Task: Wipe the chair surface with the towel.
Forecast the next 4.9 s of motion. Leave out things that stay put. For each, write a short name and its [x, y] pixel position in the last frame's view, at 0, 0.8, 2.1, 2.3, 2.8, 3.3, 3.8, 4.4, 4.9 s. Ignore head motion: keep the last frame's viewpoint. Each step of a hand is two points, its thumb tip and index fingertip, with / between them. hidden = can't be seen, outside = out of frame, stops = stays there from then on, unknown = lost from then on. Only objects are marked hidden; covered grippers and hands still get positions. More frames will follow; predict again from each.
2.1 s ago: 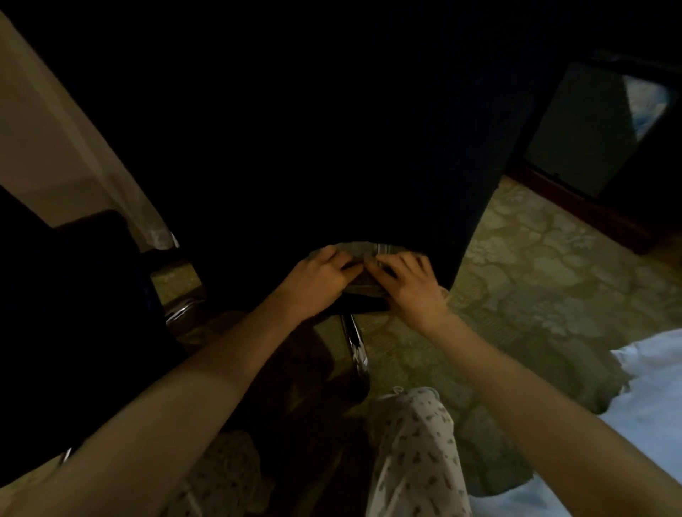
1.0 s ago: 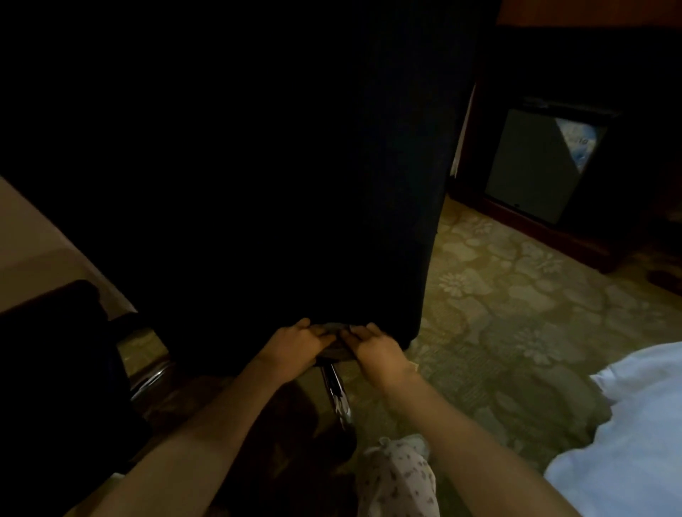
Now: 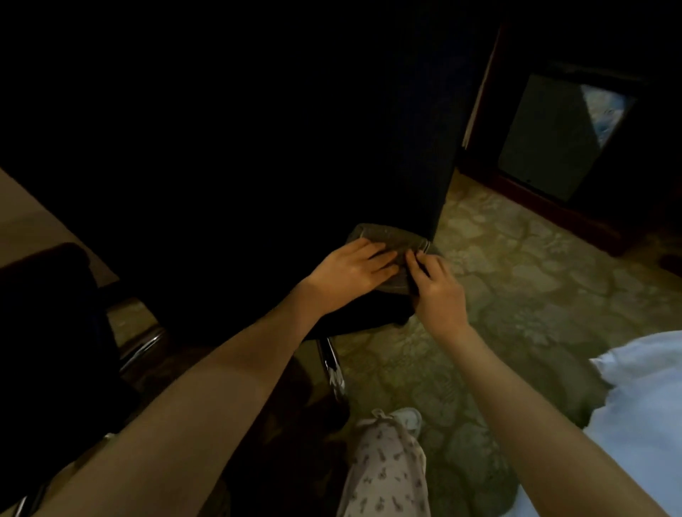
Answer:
gray towel with white tag: [396, 256] [258, 314] [236, 344] [232, 344] [248, 273] outside hidden outside outside
left hand: [355, 283]/[377, 276] [225, 339]/[251, 313] [214, 356]/[240, 340] [208, 352]/[238, 330] [197, 289]/[249, 245] outside unknown
right hand: [417, 297]/[411, 258] [295, 341]/[278, 311] [251, 354]/[239, 321] [259, 353]/[236, 309] [290, 278]/[262, 232] outside unknown

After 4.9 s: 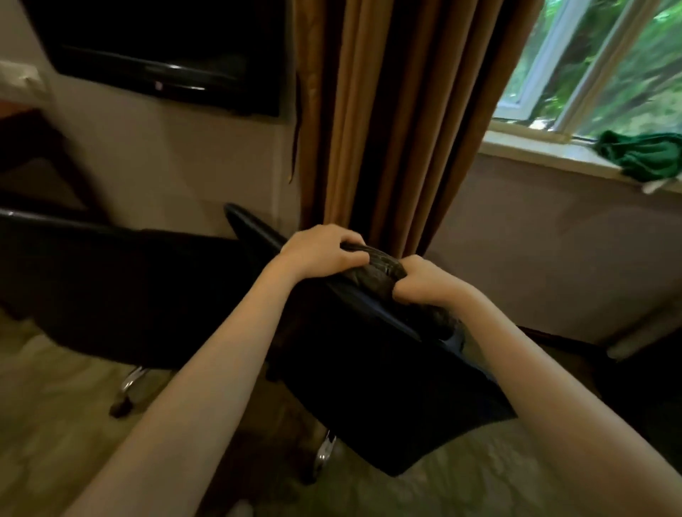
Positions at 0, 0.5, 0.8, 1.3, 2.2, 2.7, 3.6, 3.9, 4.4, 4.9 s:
gray towel with white tag: [380, 275] [380, 280] [392, 292] [384, 285] [388, 291] [450, 331] [497, 367] [478, 356] [496, 342] [489, 378]
black swivel chair: [378, 373] [378, 373] [378, 373] [378, 373] [378, 373] [397, 366] [437, 371] [451, 377] [477, 375] [502, 374]
left hand: [371, 253]/[372, 255] [369, 251]/[372, 259] [366, 249]/[370, 260] [349, 242]/[336, 226] [368, 364]/[345, 335] [406, 371]/[406, 345] [426, 345]/[409, 326] [435, 346]/[410, 330] [454, 346]/[433, 325] [466, 366]/[461, 339]
right hand: [393, 294]/[391, 295] [383, 295]/[371, 288] [375, 285]/[371, 287] [381, 285]/[373, 283] [407, 310]/[378, 288] [466, 349]/[449, 336] [511, 372]/[496, 381] [491, 375]/[467, 360] [501, 352]/[483, 337] [504, 392]/[491, 387]

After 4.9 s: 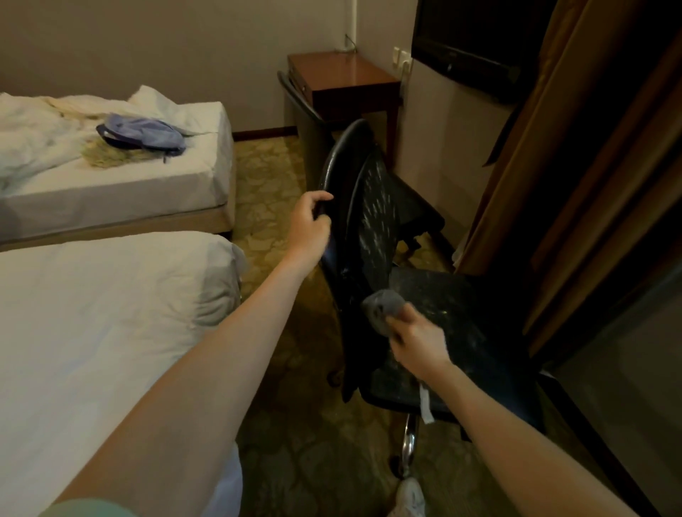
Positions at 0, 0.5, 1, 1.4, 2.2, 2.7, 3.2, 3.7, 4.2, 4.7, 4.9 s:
gray towel with white tag: [387, 317] [343, 222] [335, 213] [367, 309] [370, 270] [354, 213] [381, 258] [363, 280] [363, 241] [373, 285] [391, 242]
black swivel chair: [378, 298] [373, 303] [373, 303] [383, 298] [384, 304] [390, 292] [392, 289] [391, 287] [391, 294] stops
left hand: [324, 219]/[331, 199] [296, 234]/[297, 212] [279, 222]/[285, 204] [343, 206]/[352, 183] [334, 223]/[331, 189] [330, 202]/[327, 184] [330, 203]/[337, 192] [328, 201]/[329, 183] [328, 200]/[330, 187] [319, 198]/[330, 184] [323, 190]/[334, 175]
right hand: [388, 339]/[382, 323] [341, 221]/[343, 199] [332, 214]/[317, 195] [375, 312]/[346, 300] [373, 259]/[377, 243] [350, 219]/[348, 200] [386, 246]/[379, 237] [372, 300]/[352, 291] [362, 248]/[354, 225] [389, 289]/[360, 281] [397, 235]/[387, 213]

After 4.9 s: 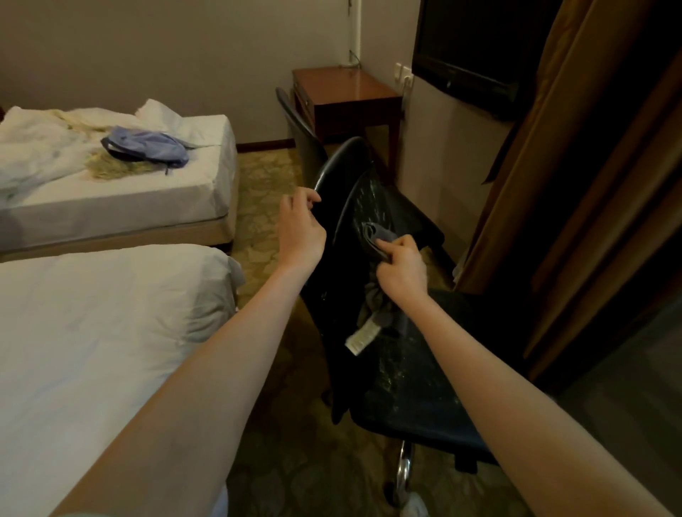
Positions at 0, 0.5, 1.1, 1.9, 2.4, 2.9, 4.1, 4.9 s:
gray towel with white tag: [377, 267] [360, 300] [365, 352] [357, 298] [353, 305] [370, 310] [372, 209] [366, 220]
black swivel chair: [373, 325] [374, 320] [367, 327] [378, 329] [370, 340] [374, 336] [381, 277] [382, 284]
left hand: [306, 214]/[317, 198] [307, 233]/[321, 211] [311, 240]/[332, 218] [313, 240]/[323, 219] [316, 260]/[321, 242] [309, 248]/[327, 225] [321, 204]/[312, 189] [315, 207]/[311, 192]
right hand: [383, 260]/[374, 236] [372, 307]/[348, 295] [367, 373]/[347, 360] [348, 346]/[334, 315] [342, 339]/[332, 313] [373, 313]/[363, 288] [343, 219]/[330, 208] [340, 233]/[332, 226]

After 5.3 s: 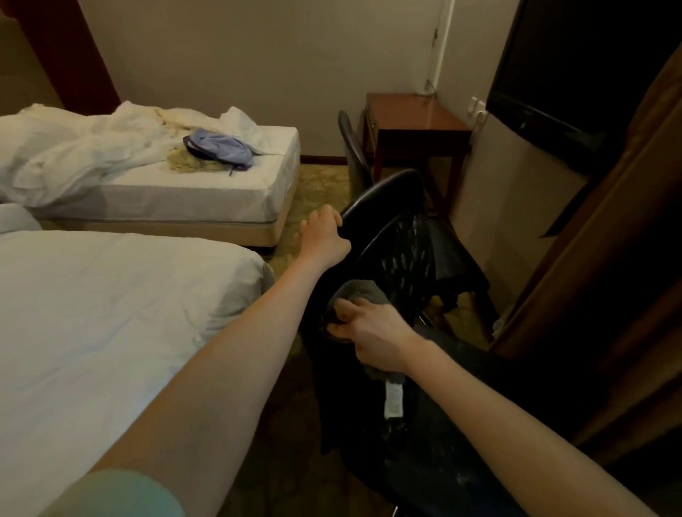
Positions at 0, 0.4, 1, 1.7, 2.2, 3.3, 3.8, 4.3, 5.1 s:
gray towel with white tag: [360, 309] [371, 280] [406, 232] [448, 230] [437, 242] [429, 221] [435, 230] [409, 252] [398, 241]
black swivel chair: [382, 346] [380, 355] [391, 315] [402, 297] [393, 287] [389, 288] [392, 291] [388, 301] [386, 309]
left hand: [338, 242]/[339, 225] [339, 239]/[344, 220] [368, 208]/[363, 192] [372, 221]/[363, 198] [386, 203]/[382, 184] [385, 204]/[385, 191] [384, 206]/[383, 193] [377, 208]/[379, 193] [360, 218]/[345, 202]
right hand: [347, 332]/[326, 322] [351, 291]/[339, 272] [380, 244]/[370, 230] [443, 217]/[436, 214] [429, 241]/[422, 227] [434, 207]/[428, 200] [430, 212]/[426, 213] [401, 273]/[385, 246] [395, 256]/[390, 241]

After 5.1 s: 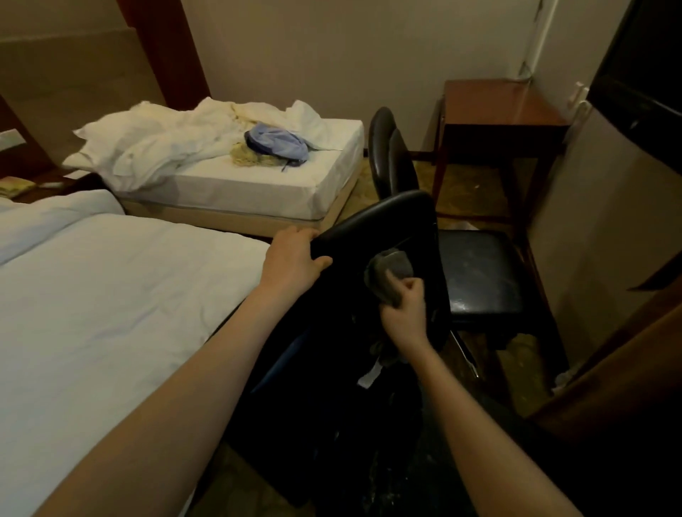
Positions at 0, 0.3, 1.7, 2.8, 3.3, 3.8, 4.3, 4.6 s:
gray towel with white tag: [388, 284] [358, 375] [376, 370] [403, 302] [424, 348] [431, 346] [433, 263] [450, 342]
black swivel chair: [346, 373] [350, 374] [347, 398] [354, 383] [356, 374] [349, 369] [350, 364] [355, 359]
left hand: [331, 255]/[320, 231] [328, 254]/[315, 228] [333, 356]/[346, 319] [378, 298]/[381, 276] [383, 303]/[381, 283] [397, 309]/[403, 284] [411, 293]/[410, 272] [411, 291]/[412, 269]
right hand: [382, 301]/[377, 282] [359, 392]/[344, 372] [371, 372]/[372, 351] [404, 304]/[405, 298] [428, 344]/[429, 340] [430, 350]/[432, 348] [433, 268]/[435, 265] [451, 344]/[455, 342]

